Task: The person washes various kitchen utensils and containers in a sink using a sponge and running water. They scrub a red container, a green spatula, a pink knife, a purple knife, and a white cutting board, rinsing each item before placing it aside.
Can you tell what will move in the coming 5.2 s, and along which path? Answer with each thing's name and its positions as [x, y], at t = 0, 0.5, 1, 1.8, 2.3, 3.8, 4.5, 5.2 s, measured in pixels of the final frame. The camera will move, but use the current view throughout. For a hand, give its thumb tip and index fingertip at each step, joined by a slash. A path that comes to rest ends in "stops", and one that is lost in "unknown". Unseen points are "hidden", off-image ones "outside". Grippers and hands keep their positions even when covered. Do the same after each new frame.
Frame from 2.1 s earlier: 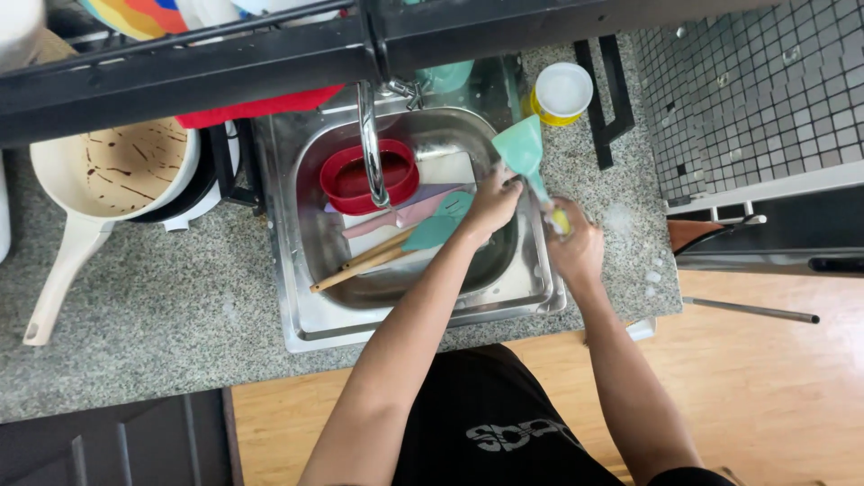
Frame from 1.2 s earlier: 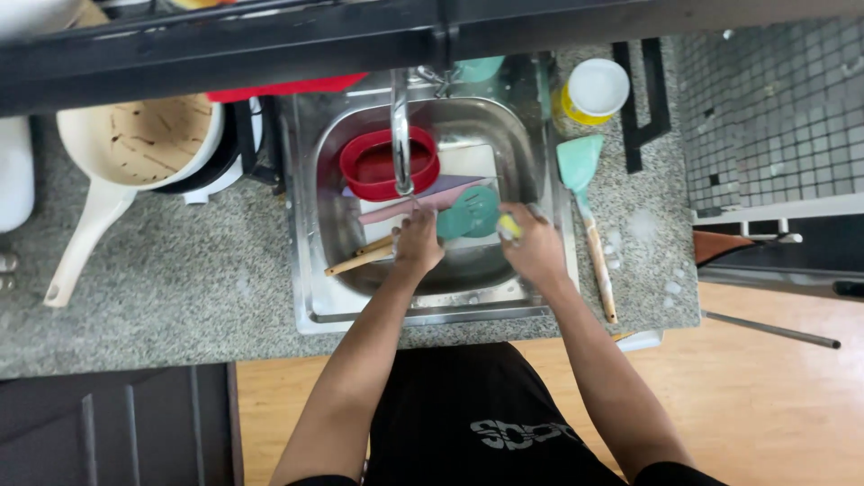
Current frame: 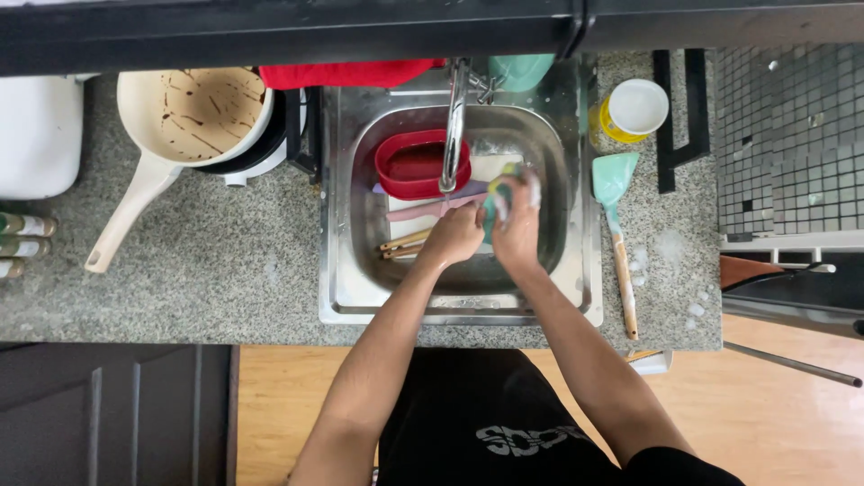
yellow and green sponge: [510, 181] [515, 193] [559, 153] [536, 167] [573, 176] [536, 220] [526, 218] [590, 217]
mint wide turner with wooden handle: [489, 213] [496, 205] [520, 191] [515, 194] [566, 162] [520, 191] [504, 167] [570, 175]
left hand: [482, 213]/[477, 219] [483, 224]/[481, 219] [498, 217]/[508, 207] [503, 214]/[498, 206] [531, 207]/[539, 178] [527, 144]/[545, 145] [493, 111]/[511, 106] [561, 120]/[564, 105]
right hand: [505, 203]/[511, 175] [516, 218]/[501, 194] [550, 180]/[542, 141] [531, 190]/[521, 165] [551, 185]/[583, 145] [507, 254]/[509, 234] [509, 208]/[530, 191] [579, 215]/[590, 186]

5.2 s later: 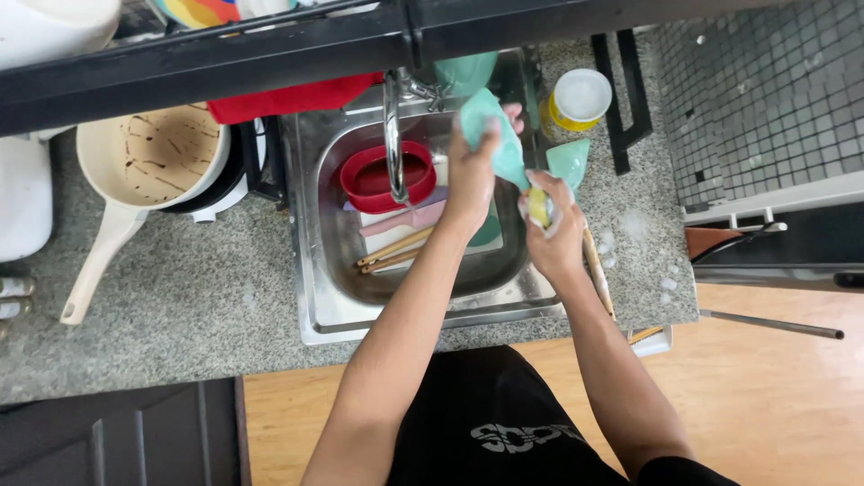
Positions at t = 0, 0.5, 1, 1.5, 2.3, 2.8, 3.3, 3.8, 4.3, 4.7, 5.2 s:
yellow and green sponge: [537, 207] [581, 233] [574, 224] [472, 233] [440, 216] [420, 217] [472, 209] [498, 189] [489, 153] [496, 137] [525, 132]
mint wide turner with wooden handle: [514, 169] [577, 204] [580, 198] [562, 202] stops
mint slotted spoon with wooden handle: [419, 238] [419, 238] [419, 238] [438, 230] [387, 217] [379, 222] [429, 221] [460, 224] [460, 192] [473, 196] [471, 182]
left hand: [490, 119]/[494, 103] [561, 210]/[563, 192] [548, 215]/[547, 193] [436, 244]/[433, 222] [388, 228]/[390, 227] [387, 238]/[391, 234] [423, 246]/[429, 223] [458, 231]/[462, 218] [459, 208]/[465, 198] [467, 212]/[474, 205] [465, 205]/[470, 202]
right hand: [527, 206]/[530, 176] [578, 246]/[593, 207] [570, 242]/[586, 198] [467, 237]/[464, 210] [429, 216]/[434, 196] [424, 220]/[418, 204] [463, 218]/[461, 200] [476, 181]/[482, 174] [478, 141]/[489, 128] [484, 124]/[492, 122] [536, 106]/[522, 104]

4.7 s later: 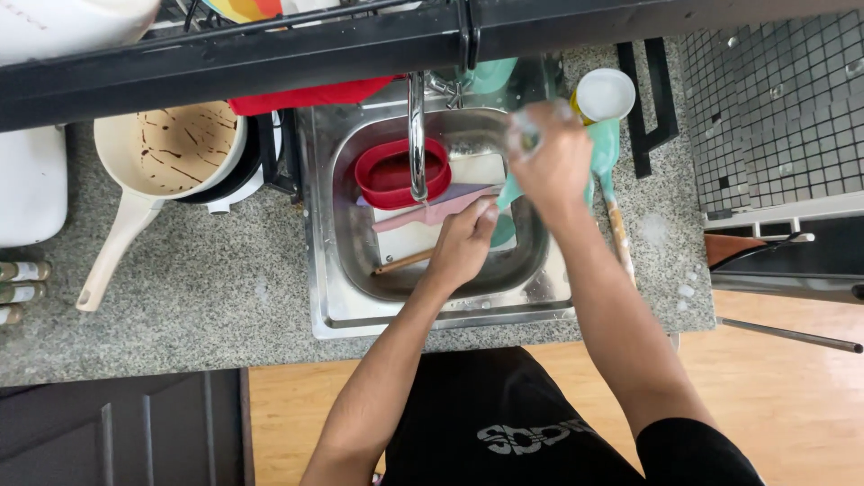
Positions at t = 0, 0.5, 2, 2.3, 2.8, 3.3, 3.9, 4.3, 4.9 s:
yellow and green sponge: [527, 135] [560, 131] [500, 221] [499, 226] [510, 233] [613, 231] [616, 230] [564, 225] [483, 234]
mint slotted spoon with wooden handle: [508, 194] [507, 180] [466, 192] [453, 191] [445, 180] [589, 178] [609, 195] [601, 194] [601, 194]
mint solid spoon with wooden handle: [498, 234] [498, 234] [498, 234] [498, 234] [498, 234] [498, 234] [498, 234] [481, 238] [450, 223]
left hand: [493, 210]/[499, 203] [493, 203]/[497, 201] [447, 150]/[464, 138] [438, 168]/[465, 158] [404, 159]/[460, 161] [582, 152]/[588, 149] [575, 220]/[580, 202] [470, 241]/[467, 227] [439, 247]/[442, 220]
right hand: [516, 122]/[523, 120] [574, 105]/[557, 102] [489, 219]/[503, 193] [483, 226]/[491, 211] [482, 232]/[499, 216] [600, 219]/[613, 200] [606, 244]/[629, 213] [557, 230]/[572, 197] [475, 239]/[476, 221]

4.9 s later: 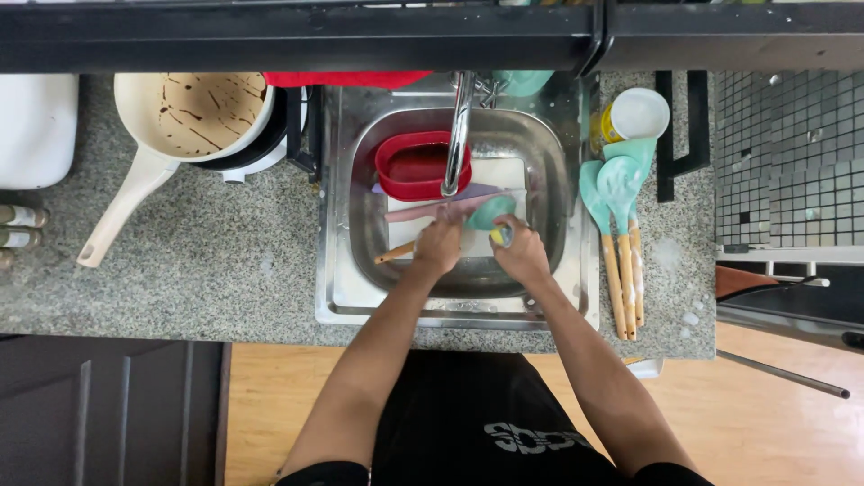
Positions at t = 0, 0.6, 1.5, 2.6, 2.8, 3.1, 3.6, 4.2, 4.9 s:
yellow and green sponge: [501, 235] [496, 219] [524, 185] [588, 153] [550, 194] [546, 193] [591, 189] [623, 203] [593, 191]
mint solid spoon with wooden handle: [474, 221] [433, 205] [498, 214] [532, 192] [516, 190] [523, 192] [526, 191] [546, 190] [610, 156]
left hand: [452, 242]/[458, 215] [424, 209]/[423, 212] [485, 223]/[488, 225] [514, 215]/[524, 194] [505, 209]/[506, 173] [510, 216]/[511, 198] [511, 213]/[512, 196] [540, 211]/[535, 196] [556, 223]/[550, 206]
right hand: [492, 239]/[495, 221] [478, 221]/[496, 202] [526, 191]/[522, 172] [592, 166]/[595, 119] [548, 212]/[530, 174] [555, 204]/[539, 176] [567, 206]/[550, 184] [618, 199]/[649, 185] [583, 181]/[594, 170]

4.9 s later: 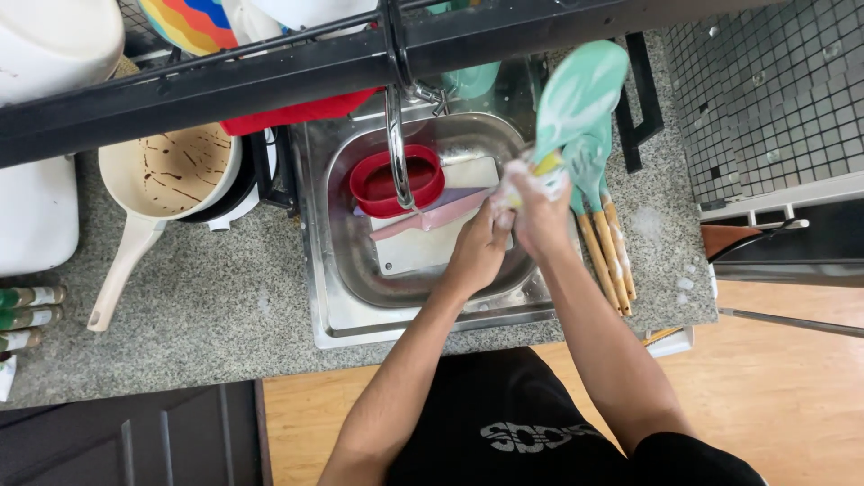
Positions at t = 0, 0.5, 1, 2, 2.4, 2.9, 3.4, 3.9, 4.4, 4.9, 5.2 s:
yellow and green sponge: [536, 175] [518, 210] [528, 223] [596, 208] [508, 224] [464, 247] [460, 223] [455, 208] [438, 216] [462, 205] [454, 210]
mint solid spoon with wooden handle: [549, 139] [490, 175] [499, 169] [589, 189] stops
pink knife: [425, 220] [425, 220] [425, 220] [425, 220] [425, 220] [421, 227] [413, 213] [395, 218] [425, 192] [440, 197] [446, 185]
left hand: [509, 213]/[505, 198] [475, 129]/[513, 119] [475, 112]/[517, 110] [558, 218]/[568, 193] [448, 230]/[443, 209] [414, 249]/[410, 223] [409, 228]/[417, 219] [390, 246]/[397, 227] [423, 233]/[426, 224] [442, 241]/[446, 232] [448, 235]/[451, 226]
right hand: [524, 169]/[533, 156] [488, 222]/[495, 198] [513, 218]/[532, 185] [585, 216]/[613, 188] [502, 227]/[503, 200] [461, 257]/[455, 231] [438, 232]/[458, 199] [448, 212]/[459, 191] [437, 223]/[433, 200] [466, 232]/[451, 202] [467, 228]/[453, 211]

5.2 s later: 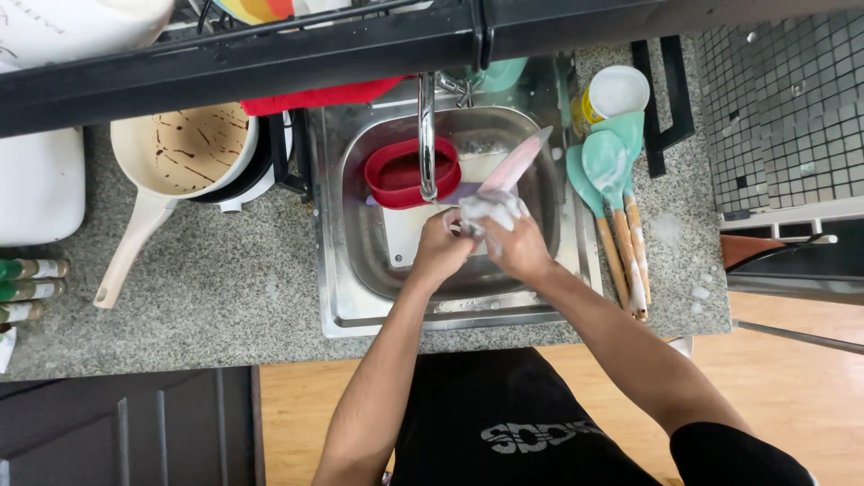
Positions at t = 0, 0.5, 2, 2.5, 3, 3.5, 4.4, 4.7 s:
yellow and green sponge: [486, 211] [541, 164] [532, 198] [573, 138] [544, 211] [566, 206] [606, 223] [684, 233]
pink knife: [495, 185] [490, 206] [508, 219] [515, 213] [541, 172] [555, 163] [579, 179] [657, 205]
left hand: [478, 236]/[481, 227] [486, 242]/[487, 227] [498, 242]/[508, 231] [495, 249]/[506, 237] [520, 214]/[498, 160] [543, 187]/[530, 157] [591, 198]/[595, 193] [632, 213]/[629, 183]
right hand: [497, 229]/[487, 211] [528, 207]/[522, 183] [531, 217]/[521, 193] [563, 164]/[563, 134] [530, 204]/[529, 192] [543, 207]/[545, 188] [579, 226]/[590, 206] [674, 232]/[679, 211]

